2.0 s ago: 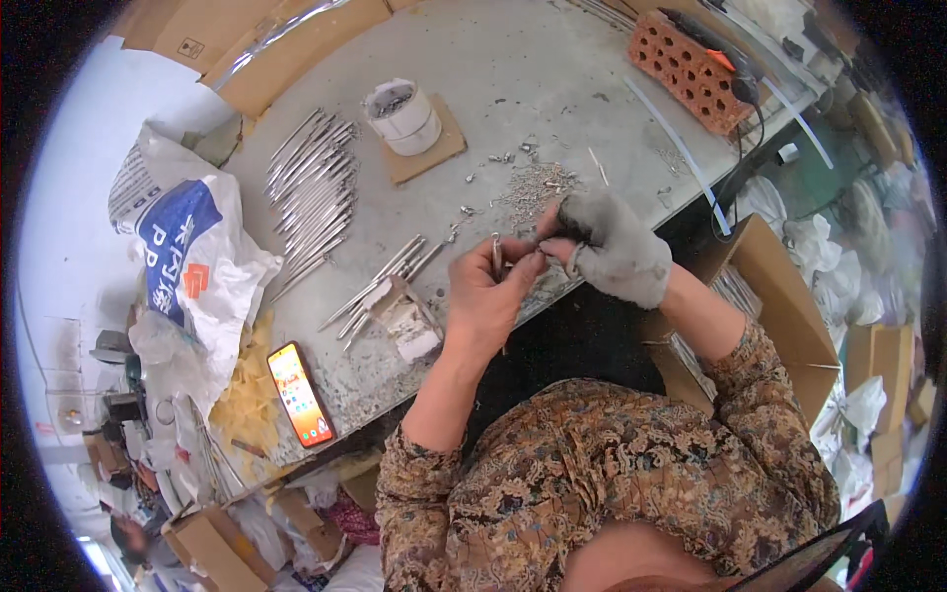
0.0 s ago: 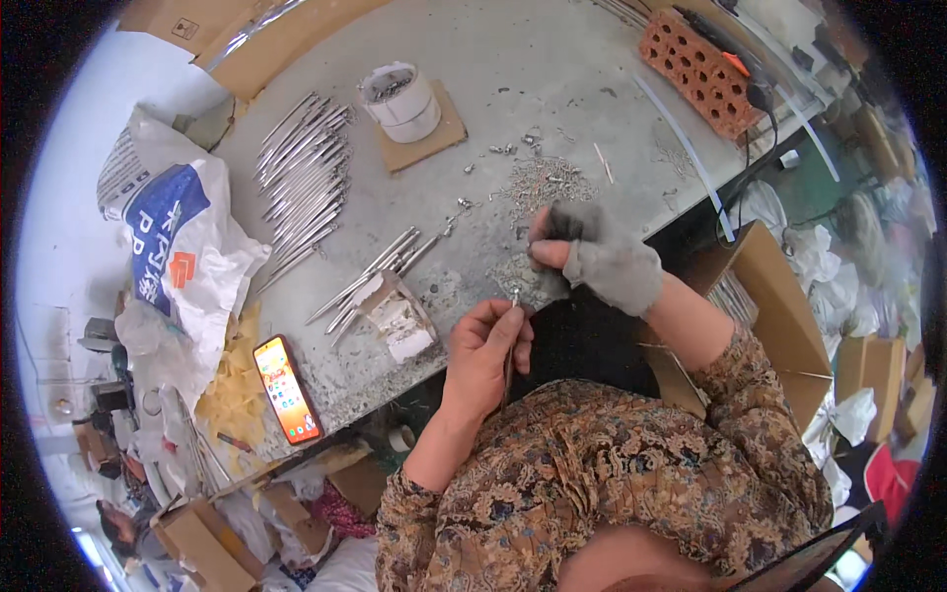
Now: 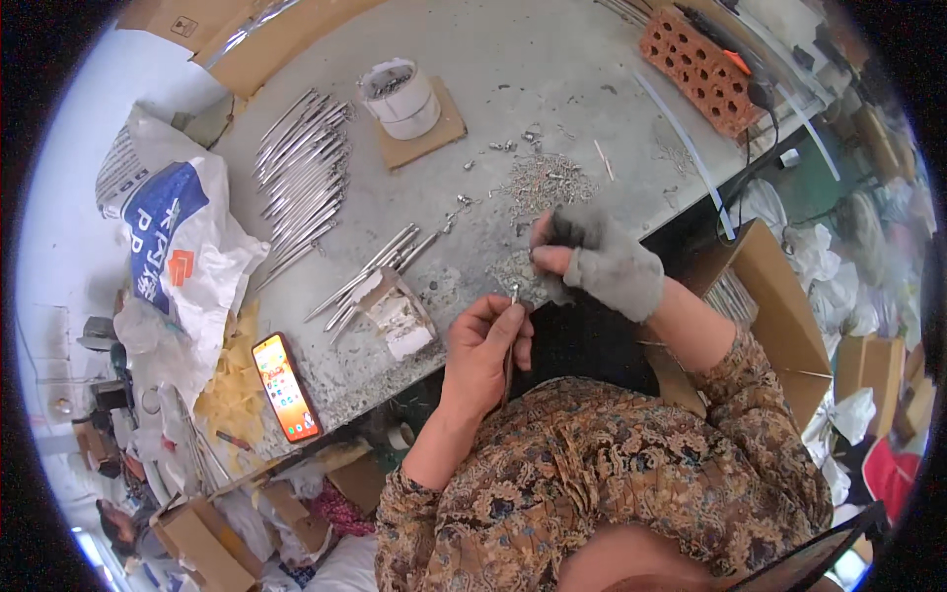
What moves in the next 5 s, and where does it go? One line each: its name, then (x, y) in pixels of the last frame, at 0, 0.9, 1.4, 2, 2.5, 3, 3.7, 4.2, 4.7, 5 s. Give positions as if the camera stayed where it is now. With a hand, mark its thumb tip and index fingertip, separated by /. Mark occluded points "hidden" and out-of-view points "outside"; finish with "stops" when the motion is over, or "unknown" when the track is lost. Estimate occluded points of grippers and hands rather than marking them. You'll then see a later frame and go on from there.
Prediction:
silver metal pen: (511, 343) (514, 368) (515, 359) (527, 355) (529, 344) (521, 339) (517, 357) (303, 248) (315, 263) (315, 263)
small metal chain: (530, 252) (522, 297) (535, 309) (551, 298) (544, 306) (542, 310) (544, 334) hidden hidden hidden
left hand: (514, 305)/(525, 310) (520, 315)/(528, 323) (516, 302)/(526, 308) (525, 306)/(529, 310) (532, 313)/(534, 321) (537, 317)/(532, 326) (526, 352)/(525, 346) (315, 238)/(313, 222) (321, 225)/(320, 210) (268, 218)/(270, 199)
right hand: (542, 257)/(543, 252) (537, 300)/(540, 295) (554, 320)/(529, 299) (569, 269)/(563, 277) (552, 299)/(552, 299) (550, 317)/(560, 305) (550, 327)/(549, 323) (589, 262)/(587, 251) (550, 175)/(556, 167) (551, 179)/(547, 163)

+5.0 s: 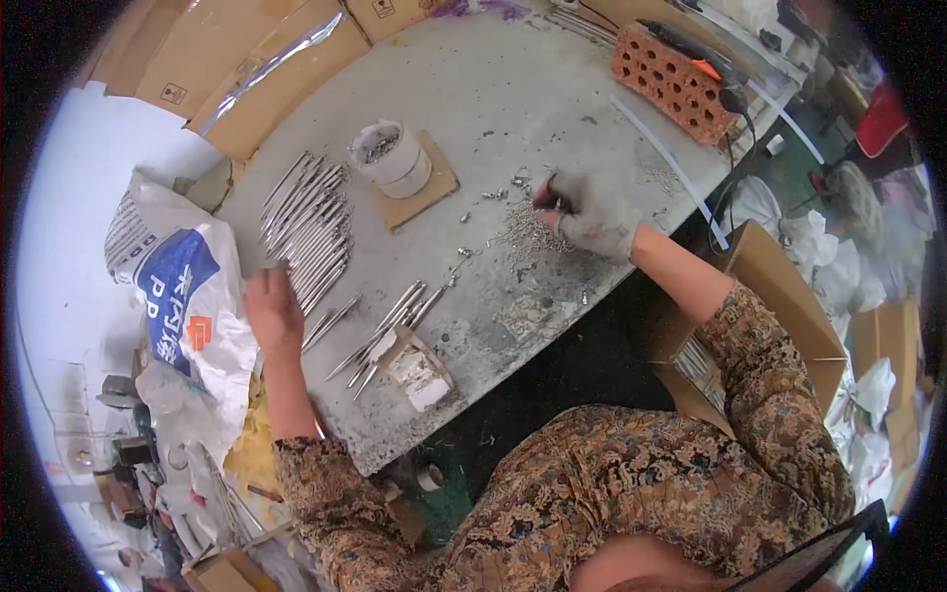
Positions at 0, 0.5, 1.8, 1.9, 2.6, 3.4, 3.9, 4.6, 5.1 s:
silver metal pen: (330, 324) (330, 324) (335, 322) (338, 317) (348, 285) stops
silver metal pen: (281, 281) (498, 369) (301, 287) (301, 287) (309, 300) (446, 305) (499, 287) (487, 286) (489, 291)
left hand: (283, 282)/(283, 264) (487, 318)/(493, 309) (338, 327)/(333, 317) (337, 326)/(331, 317) (326, 310)/(320, 301) (449, 291)/(442, 272) (527, 271)/(525, 266) (511, 259)/(514, 267) (513, 265)/(516, 275)
right hand: (546, 221)/(540, 205) (551, 224)/(542, 215) (554, 238)/(550, 234) (555, 236)/(549, 233) (559, 252)/(559, 247) (554, 226)/(541, 222) (576, 209)/(568, 206) (566, 257)/(556, 242) (534, 275)/(523, 256)

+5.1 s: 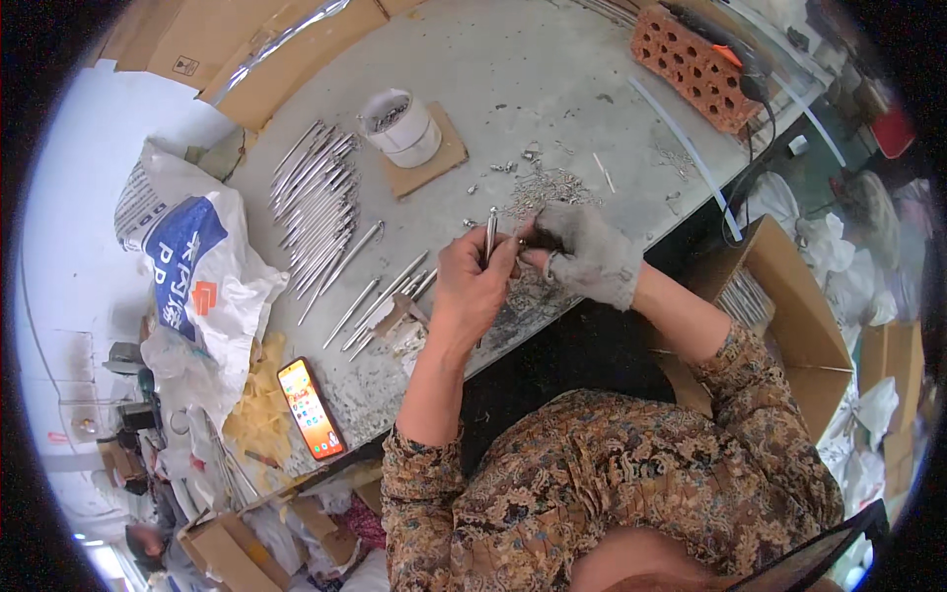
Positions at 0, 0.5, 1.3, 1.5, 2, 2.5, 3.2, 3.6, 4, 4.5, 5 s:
silver metal pen: (487, 266) (491, 279) (491, 266) (493, 272) (486, 268) (518, 317) (530, 340) (509, 371) (515, 377) (517, 366) (524, 352)
small metal chain: (522, 243) (530, 250) (528, 248) (527, 253) (541, 219) (550, 265) (541, 294) (536, 307) stops
left hand: (512, 242)/(516, 252) (519, 251)/(525, 259) (514, 256)/(514, 262) (517, 261)/(513, 269) (510, 249)/(504, 249) (515, 291)/(525, 291) (531, 316)/(538, 324) (513, 321)/(531, 329) (520, 320)/(538, 322) (510, 310)/(514, 310) (526, 318)/(529, 322)
right hand: (533, 252)/(523, 232) (545, 253)/(538, 236) (543, 250)/(544, 242) (542, 259)/(544, 244) (554, 224)/(552, 219) (561, 266)/(562, 264) (551, 297)/(557, 292) (552, 311)/(548, 305) (551, 323)/(537, 306) (562, 319)/(556, 306) (550, 299)/(548, 302)

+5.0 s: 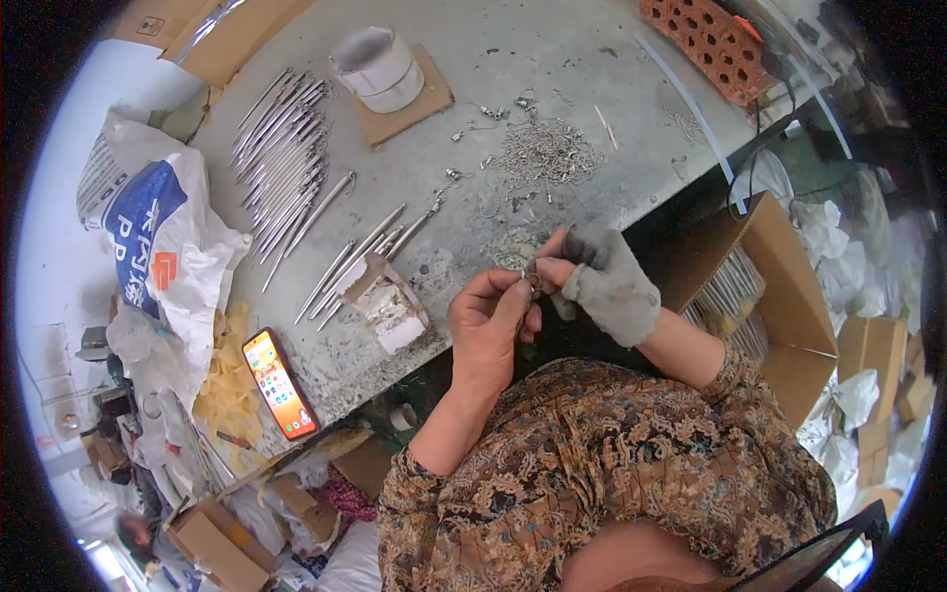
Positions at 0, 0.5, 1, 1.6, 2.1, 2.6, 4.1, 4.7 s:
silver metal pen: (516, 320) (505, 308) (502, 323) (542, 428) (562, 454) (544, 449) (300, 213) (319, 218)
small metal chain: (533, 272) (528, 275) (537, 281) (589, 384) (654, 536) (641, 537) hidden hidden
left hand: (519, 280)/(521, 285) (528, 285)/(523, 288) (528, 292)/(524, 294) (569, 470)/(567, 447) (605, 567)/(597, 536) (603, 569)/(586, 537) (325, 212)/(321, 209) (352, 241)/(347, 235)
right hand: (548, 260)/(545, 263) (545, 278)/(542, 273) (549, 289)/(548, 268) (615, 450)/(611, 413) (662, 548)/(644, 533) (697, 537)/(676, 531) (540, 363)/(537, 344) (580, 220)/(583, 205)

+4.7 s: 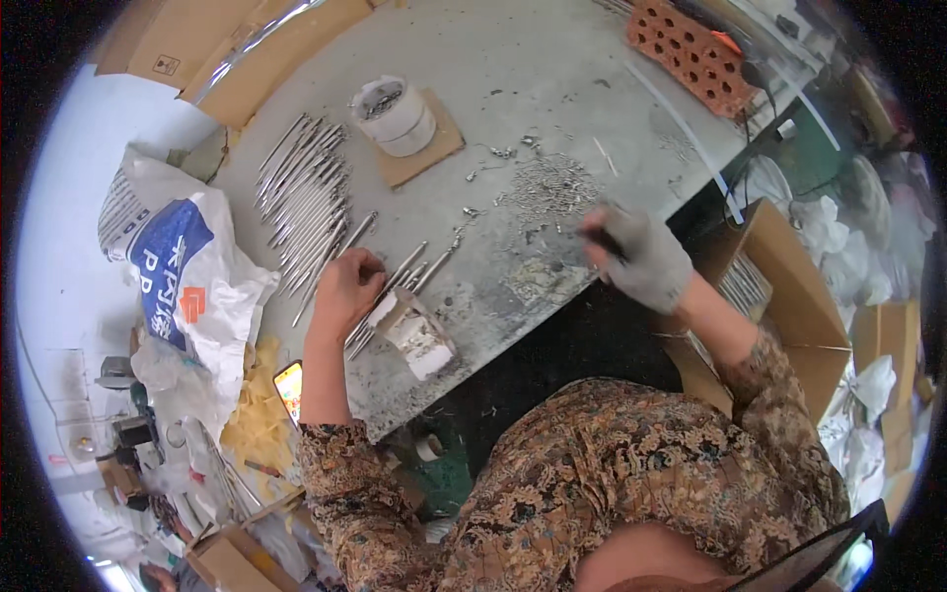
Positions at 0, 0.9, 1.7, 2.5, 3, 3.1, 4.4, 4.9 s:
silver metal pen: hidden (346, 338) (537, 348) (544, 327) (529, 363) (529, 364) (537, 350) (545, 356)
small metal chain: hidden (551, 171) (553, 264) (552, 275) (548, 286) (547, 288) (549, 309) (552, 311)
left hand: (379, 275)/(374, 270) (344, 308)/(335, 301) (540, 304)/(537, 310) (551, 308)/(541, 314) (535, 320)/(532, 325) (536, 319)/(534, 325) (531, 308)/(535, 317) (541, 314)/(545, 318)
right hand: (588, 246)/(590, 232) (557, 161)/(554, 163) (558, 275)/(563, 260) (561, 282)/(562, 268) (564, 297)/(557, 281) (564, 297)/(557, 280) (562, 302)/(559, 303) (566, 310)/(565, 304)

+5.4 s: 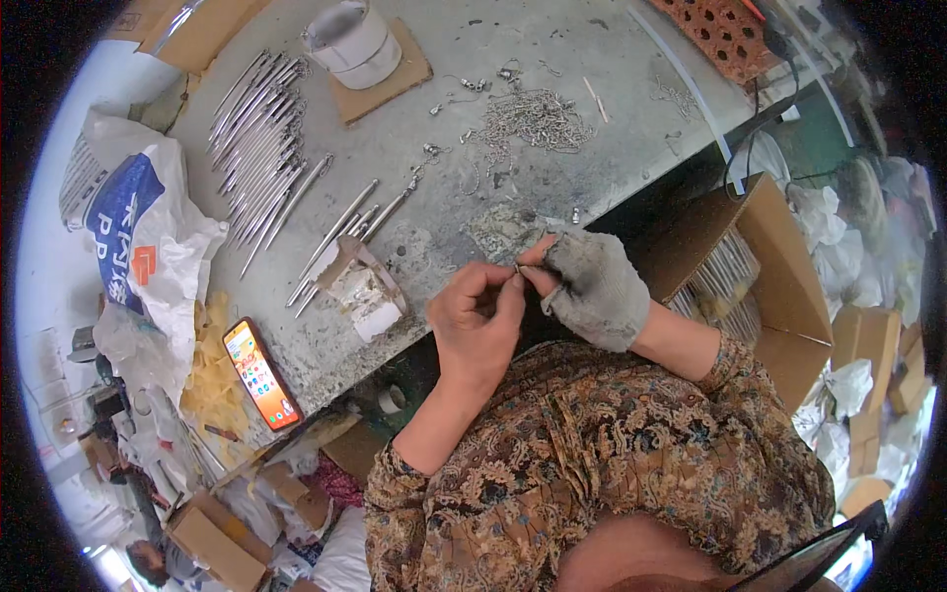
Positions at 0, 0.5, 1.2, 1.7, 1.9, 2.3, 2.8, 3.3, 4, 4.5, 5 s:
silver metal pen: (496, 308) (499, 332) (275, 202) (260, 239) stops
silver metal pen: hidden hidden hidden (250, 196) (283, 251) (471, 294) (491, 290) (501, 314) (535, 329) (535, 330) (507, 313)
small metal chain: (518, 268) (532, 304) hidden hidden hidden hidden hidden hidden hidden hidden hidden
small metal chain: hidden hidden hidden hidden hidden (524, 109) (523, 138) (534, 203) (582, 244) (573, 242) (529, 253)
left hand: (513, 278)/(517, 282) (521, 307)/(520, 316) (317, 201)/(311, 189) (268, 187)/(262, 187) (277, 245)/(278, 239) (473, 262)/(473, 261) (492, 256)/(491, 254) (502, 272)/(511, 267) (555, 284)/(554, 293) (556, 288)/(558, 292) (501, 242)/(517, 246)
right hand: (536, 276)/(533, 261) (540, 305)/(545, 296) (557, 274)/(542, 245) (525, 119)/(526, 96) (539, 128)/(538, 115) (535, 113)/(528, 106) (541, 142)/(528, 132) (571, 193)/(550, 185) (636, 197)/(635, 246) (613, 209)/(617, 244) (567, 272)/(533, 231)

